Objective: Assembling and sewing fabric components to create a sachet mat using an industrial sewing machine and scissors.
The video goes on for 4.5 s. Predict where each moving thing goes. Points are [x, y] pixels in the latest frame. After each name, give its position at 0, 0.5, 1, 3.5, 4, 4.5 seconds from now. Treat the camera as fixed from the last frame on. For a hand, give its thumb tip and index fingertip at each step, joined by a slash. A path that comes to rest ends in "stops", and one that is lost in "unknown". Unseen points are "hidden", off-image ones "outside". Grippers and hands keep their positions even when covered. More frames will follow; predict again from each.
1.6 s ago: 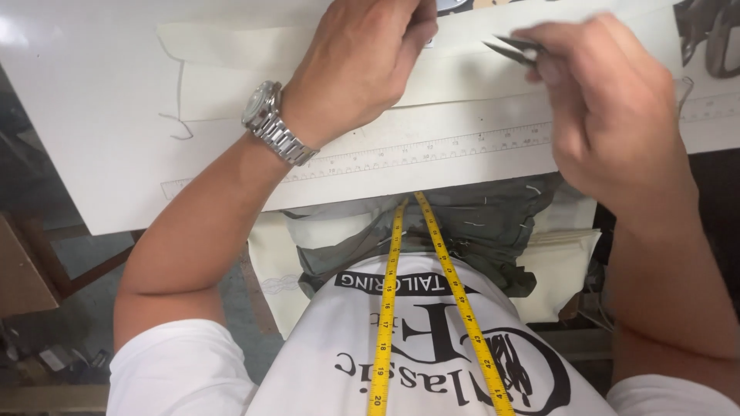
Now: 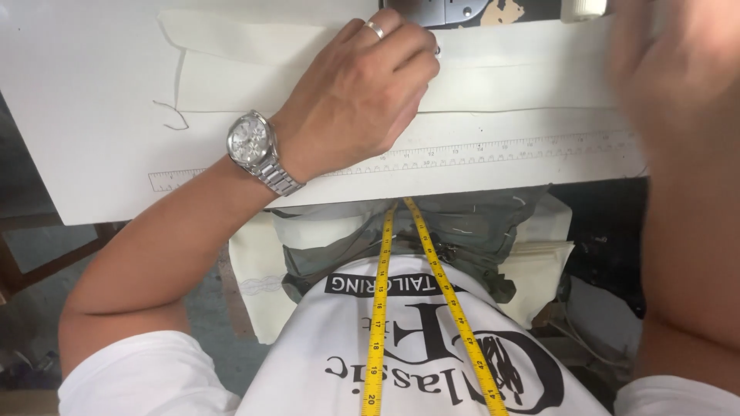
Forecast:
cream fabric strip: [439, 69] [438, 67] [452, 34] [461, 11] [458, 8] [424, 38]
small printed brand label: hidden [422, 36] hidden outside outside [419, 1]
left hand: [415, 72]/[415, 78] [427, 94]/[420, 80] [436, 99]/[437, 25] [432, 129]/[447, 5] [433, 124]/[447, 0] [386, 160]/[376, 39]

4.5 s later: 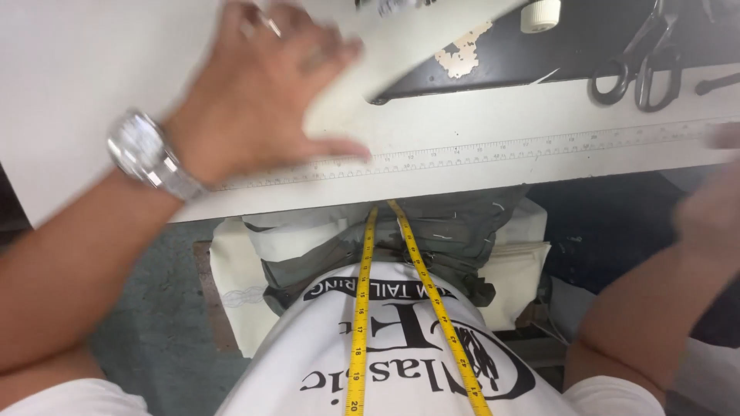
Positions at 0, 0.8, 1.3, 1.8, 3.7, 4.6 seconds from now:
cream fabric strip: [399, 40] [442, 46] [447, 28] [447, 17] [446, 19] outside
small printed brand label: [393, 6] [423, 21] [423, 18] [418, 14] outside outside
left hand: [365, 158]/[353, 42] [415, 146]/[436, 29] [412, 161]/[438, 35] [410, 155]/[438, 28] [410, 40]/[424, 19] [413, 159]/[429, 45]
right hand: [732, 164]/[719, 142] [454, 60]/[455, 32] unknown

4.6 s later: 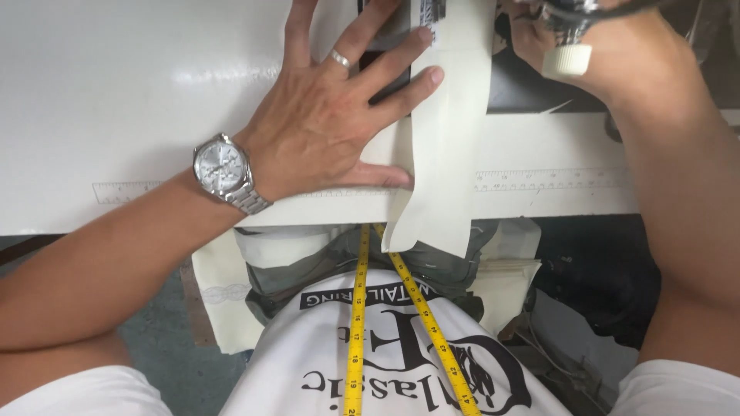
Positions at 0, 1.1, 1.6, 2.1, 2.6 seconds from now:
cream fabric strip: [457, 23] [460, 16] [464, 6] outside outside
small printed brand label: [428, 12] [421, 5] outside outside [403, 13]
left hand: [409, 188]/[436, 73] [407, 173]/[437, 44] [409, 161]/[440, 30] outside [371, 82]/outside
right hand: [527, 25]/[528, 22] [517, 59]/[455, 20] unknown

